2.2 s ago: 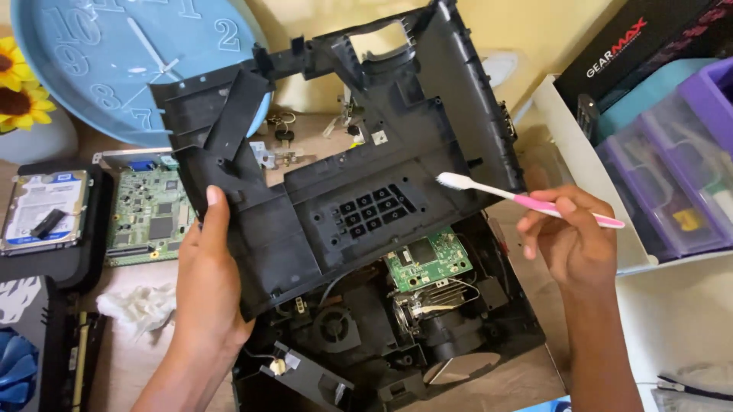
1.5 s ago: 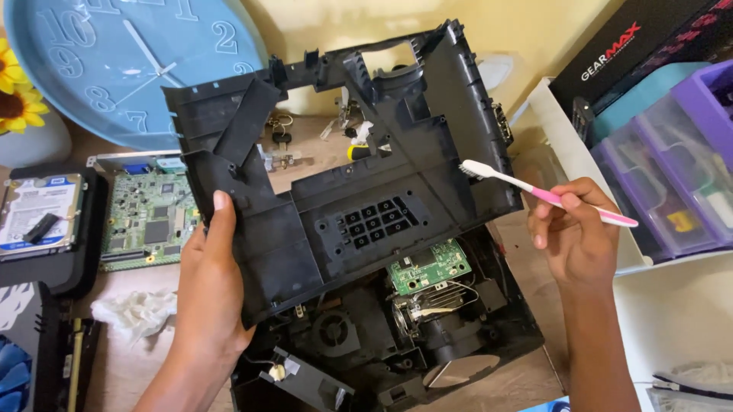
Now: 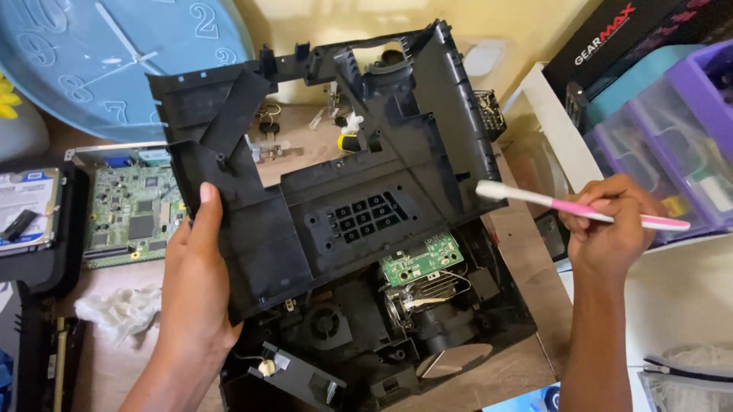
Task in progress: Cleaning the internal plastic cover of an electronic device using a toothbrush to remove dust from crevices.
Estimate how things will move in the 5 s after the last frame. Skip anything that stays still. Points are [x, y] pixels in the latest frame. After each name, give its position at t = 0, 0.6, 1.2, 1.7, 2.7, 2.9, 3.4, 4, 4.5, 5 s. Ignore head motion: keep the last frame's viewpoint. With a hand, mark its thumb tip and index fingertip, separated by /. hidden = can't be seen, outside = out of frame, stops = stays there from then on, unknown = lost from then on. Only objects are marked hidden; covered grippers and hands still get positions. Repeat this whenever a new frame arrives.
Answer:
pink and white toothbrush: [580, 209] [547, 182] [529, 236] [532, 233] [542, 259] [544, 271] [458, 312] [408, 284] [438, 278] [511, 268]
left hand: [208, 184]/[246, 182] [202, 185]/[240, 179] [199, 185]/[223, 190] [206, 187]/[245, 183] [207, 193]/[241, 215] [210, 193]/[232, 243] [210, 195]/[253, 197] [212, 191]/[247, 221] [209, 190]/[242, 224] [211, 191]/[247, 208]
right hand: [596, 204]/[585, 206] [584, 172]/[547, 206] [562, 227]/[546, 273] [561, 230]/[534, 252] [556, 245]/[530, 251] [552, 268]/[534, 286] [479, 320]/[466, 335] [419, 297]/[405, 282] [452, 298]/[431, 267] [510, 282]/[500, 255]

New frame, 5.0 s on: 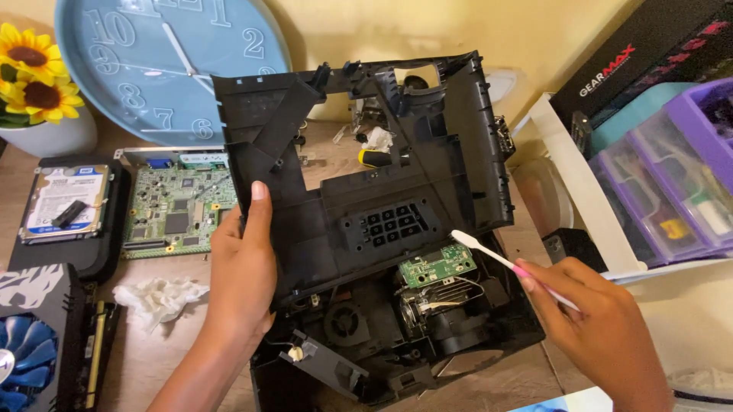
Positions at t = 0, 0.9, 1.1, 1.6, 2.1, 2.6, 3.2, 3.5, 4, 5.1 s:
pink and white toothbrush: [522, 272] [507, 237] [503, 240] [523, 275] [514, 230] [490, 186] [463, 189] [401, 199] [431, 196] [519, 175]
left hand: [260, 185]/[287, 203] [260, 184]/[279, 192] [262, 184]/[286, 194] [261, 184]/[283, 207] [263, 182]/[293, 192] [267, 184]/[286, 221] [267, 187]/[282, 229] [267, 187]/[284, 224] [268, 188]/[305, 196] [267, 185]/[282, 222]
right hand: [522, 285]/[512, 261] [511, 252]/[509, 229] [507, 254]/[503, 232] [527, 285]/[531, 278] [520, 240]/[512, 223] [510, 193]/[487, 182] [477, 198]/[458, 185] [423, 202]/[399, 198] [443, 201]/[426, 194] [526, 184]/[513, 171]

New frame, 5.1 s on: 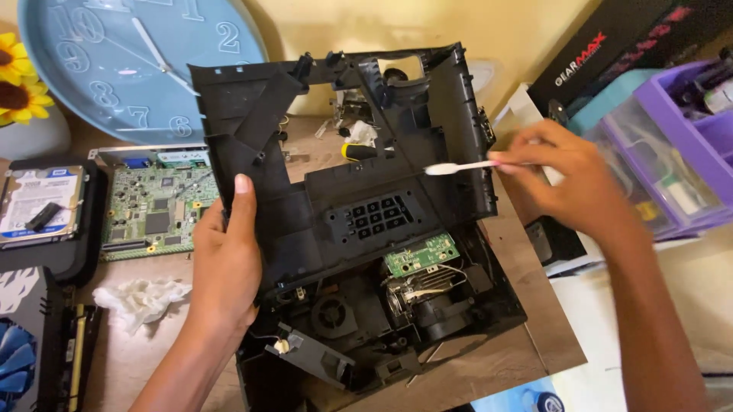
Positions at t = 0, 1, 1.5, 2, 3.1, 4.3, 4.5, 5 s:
pink and white toothbrush: [495, 162] [442, 167] [463, 187] [502, 180] [486, 189] [498, 198] [495, 201] [375, 225]
left hand: [243, 178]/[261, 215] [243, 186]/[238, 234] [243, 184]/[247, 231] [244, 182]/[250, 226] [243, 183]/[285, 188] [238, 185]/[279, 175] [239, 182]/[280, 174] [221, 183]/[223, 243]
right hand: [502, 171]/[489, 159] [449, 184]/[444, 166] [474, 201]/[469, 190] [513, 182]/[513, 196] [503, 197]/[486, 202] [502, 207]/[496, 207] [504, 211]/[499, 215] [393, 231]/[370, 211]

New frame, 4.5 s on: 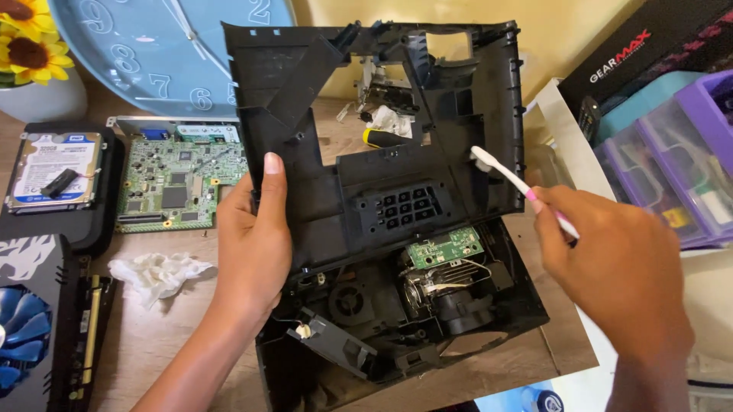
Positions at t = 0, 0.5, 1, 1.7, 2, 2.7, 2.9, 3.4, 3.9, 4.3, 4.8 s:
pink and white toothbrush: [531, 196] [413, 212] [405, 220] [403, 254] [404, 246] [403, 208] [404, 223] [391, 248] [386, 255] [347, 269] [403, 194]
left hand: [275, 158]/[313, 153] [256, 158]/[253, 221] stops
right hand: [541, 207]/[533, 211] [431, 220]/[410, 197] [429, 243]/[406, 216] [435, 278]/[403, 251] [436, 271]/[400, 241] [436, 244]/[411, 222] [436, 246]/[407, 226] [417, 283]/[393, 247] [404, 287]/[384, 254] [380, 293]/[351, 261] [414, 198]/[411, 195]

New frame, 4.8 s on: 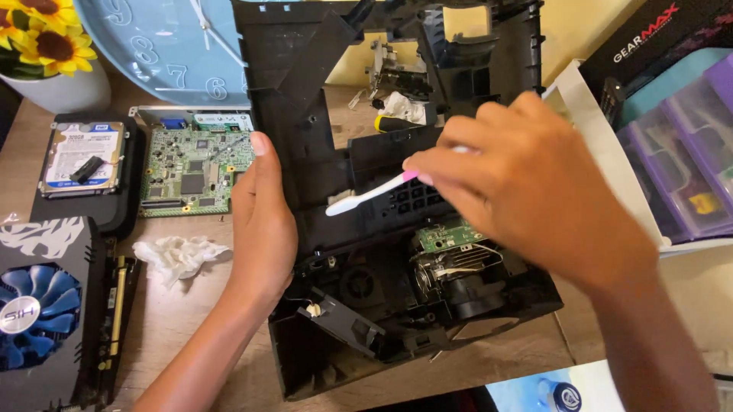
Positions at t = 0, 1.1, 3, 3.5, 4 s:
pink and white toothbrush: [409, 175] [429, 205] hidden hidden [542, 348]
left hand: [263, 141]/[260, 205] [261, 143]/[260, 202] [264, 145]/[259, 193] [278, 145]/[299, 182] [266, 148]/[262, 198]
right hand: [420, 178]/[418, 175] [443, 214]/[434, 205] unknown

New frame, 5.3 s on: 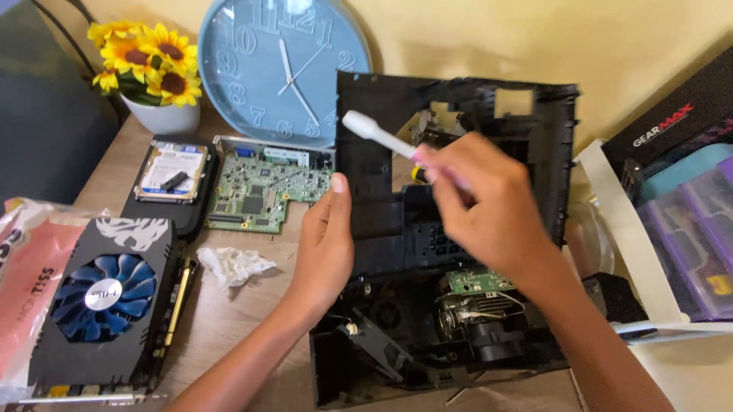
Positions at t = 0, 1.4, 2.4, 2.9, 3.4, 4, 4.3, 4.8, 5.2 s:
pink and white toothbrush: [419, 156] [463, 176] [479, 204] [502, 203] [491, 197] [556, 198] [498, 206] [599, 189] [570, 185]
left hand: [342, 182]/[335, 229] [339, 180]/[334, 231] [336, 178]/[326, 229] [335, 180]/[326, 232] [335, 183]/[324, 232] [332, 181]/[321, 230] stops
right hand: [435, 174]/[415, 157] [476, 190]/[462, 176] [491, 223]/[470, 214] [517, 209]/[496, 200] [503, 202]/[488, 204] [569, 205]/[548, 202] [515, 209]/[495, 208] [604, 191]/[589, 189] [579, 186]/[567, 191]

